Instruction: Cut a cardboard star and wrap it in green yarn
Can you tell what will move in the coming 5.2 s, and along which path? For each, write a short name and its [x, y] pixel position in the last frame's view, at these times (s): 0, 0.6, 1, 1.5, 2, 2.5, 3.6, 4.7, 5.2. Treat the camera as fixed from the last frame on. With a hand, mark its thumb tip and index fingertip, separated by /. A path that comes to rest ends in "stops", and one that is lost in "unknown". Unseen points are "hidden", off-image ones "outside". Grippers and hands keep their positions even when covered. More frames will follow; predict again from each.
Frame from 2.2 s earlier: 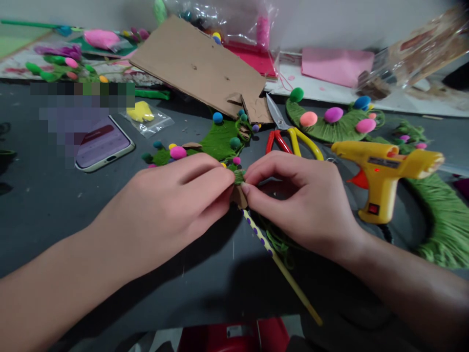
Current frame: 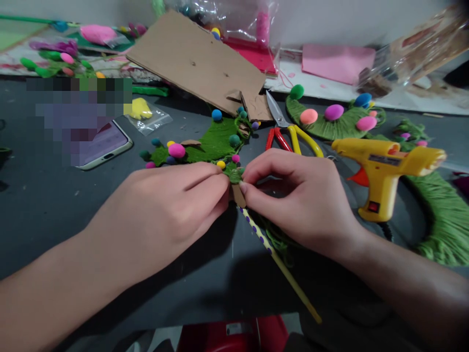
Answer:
green yarn strand: [277, 241] [278, 240] [278, 240] [277, 239] [278, 237] [278, 236] [277, 240] [273, 231] [279, 237]
left hand: [224, 189]/[220, 192] [228, 193]/[223, 188] [221, 183]/[223, 188] [222, 181]/[222, 190] [219, 185]/[216, 195] [219, 181]/[221, 192] [230, 185]/[230, 190] [229, 177]/[223, 175] [233, 171]/[223, 168]
right hand: [248, 189]/[249, 193] [252, 186]/[251, 191] [252, 186]/[254, 195] [253, 186]/[258, 195] [252, 190]/[257, 193] [251, 189]/[255, 190] [252, 195]/[257, 202] unknown

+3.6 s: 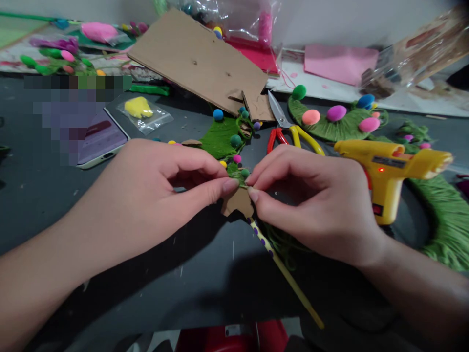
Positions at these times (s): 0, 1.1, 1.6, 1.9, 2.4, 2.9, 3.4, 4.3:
cardboard star: [239, 200] [236, 196] [240, 191] [241, 189] [237, 200] [246, 188] [243, 183] [241, 187]
green yarn strand: [280, 243] [275, 233] [282, 240] [282, 240] [279, 240] [280, 238] [280, 239] [283, 241]
left hand: [231, 186]/[232, 192] [230, 178]/[224, 175] [234, 172]/[224, 168] [233, 172]/[226, 171] [235, 187]/[235, 185] [240, 191]/[242, 177] [244, 183]/[247, 182] [250, 187]/[248, 186]

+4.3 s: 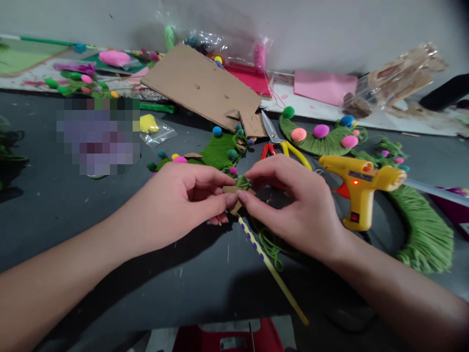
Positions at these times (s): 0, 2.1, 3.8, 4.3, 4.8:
cardboard star: [236, 197] [249, 189] [248, 203] stops
yellow hot glue gun: [361, 180] [362, 179] [337, 214] [339, 218] [340, 220]
right hand: [249, 194]/[246, 185] [339, 201]/[350, 208] [311, 250]/[301, 245] [313, 255]/[321, 271] [313, 256]/[307, 261]

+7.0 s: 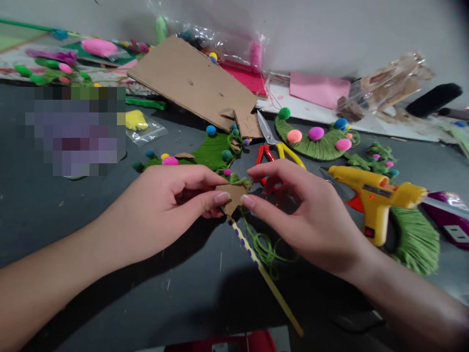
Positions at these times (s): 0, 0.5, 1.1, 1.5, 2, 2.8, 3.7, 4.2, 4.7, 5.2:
green yarn strand: [265, 248] [264, 246] [265, 247] [267, 248] [265, 250] [265, 255] [263, 252] [263, 256] [265, 257] [266, 261]
left hand: [230, 193]/[238, 195] [235, 195]/[238, 190] [243, 207]/[237, 201] [250, 223]/[239, 219] [254, 234]/[238, 226] [226, 204]/[227, 198] [224, 197]/[226, 205] [227, 195]/[232, 200] [233, 200]/[231, 210] [225, 200]/[226, 211]
right hand: [249, 200]/[248, 180] [259, 190]/[253, 191] [254, 194]/[250, 199] [252, 197]/[246, 205] [254, 201]/[243, 214] [252, 205]/[243, 214] [250, 205]/[243, 216] [250, 211]/[244, 223] [251, 209]/[244, 224] [248, 212]/[238, 225]

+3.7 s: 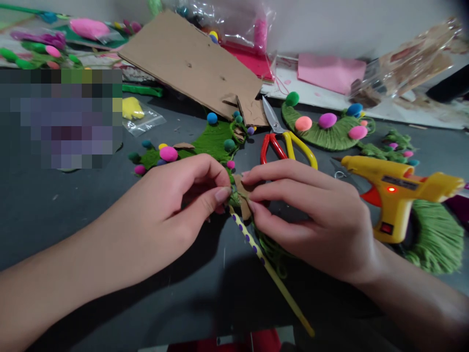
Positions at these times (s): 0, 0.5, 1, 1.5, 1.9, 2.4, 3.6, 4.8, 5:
green yarn strand: [271, 250] [271, 254] [273, 256] [274, 260] [273, 259] [273, 261] [270, 248] [272, 257] [271, 250]
left hand: [226, 189]/[229, 198] [229, 187]/[236, 193] [236, 193]/[235, 204] [228, 192]/[229, 204] [230, 190]/[229, 204] [226, 192]/[228, 204] [233, 199]/[237, 205] [228, 194]/[230, 200] [229, 195]/[231, 201]
right hand: [256, 198]/[248, 210] [255, 204]/[249, 218] [256, 203]/[250, 219] [254, 205]/[243, 220] [253, 205]/[246, 218] [257, 208]/[243, 223] [248, 202]/[249, 198] [248, 219]/[239, 214] [252, 209]/[242, 217]

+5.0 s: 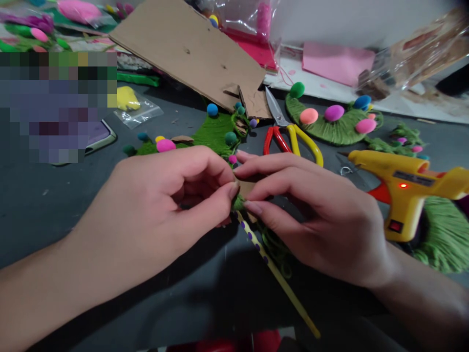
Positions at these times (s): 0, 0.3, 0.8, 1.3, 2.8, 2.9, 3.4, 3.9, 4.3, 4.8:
cardboard star: [245, 190] [245, 192] [246, 192] [247, 191] [247, 164] [246, 165] [241, 181] [242, 179] [241, 183] [243, 185]
green yarn strand: [276, 249] [275, 249] [283, 264] [285, 264] [281, 245] [281, 244] [277, 241] stops
left hand: [231, 190]/[233, 196] [233, 191]/[233, 198] [234, 192]/[236, 199] [227, 182]/[230, 190] [239, 183]/[226, 180] [237, 184]/[225, 166] [241, 201]/[255, 186] [240, 200]/[251, 183] [240, 205]/[256, 188] [247, 207]/[257, 191]
right hand: [256, 206]/[245, 214] [258, 209]/[246, 218] [257, 209]/[253, 222] [259, 206]/[256, 223] [252, 197]/[260, 190] [251, 194]/[260, 191] [259, 188]/[255, 190] [266, 190]/[261, 197] [261, 191]/[261, 201] [261, 189]/[265, 201]

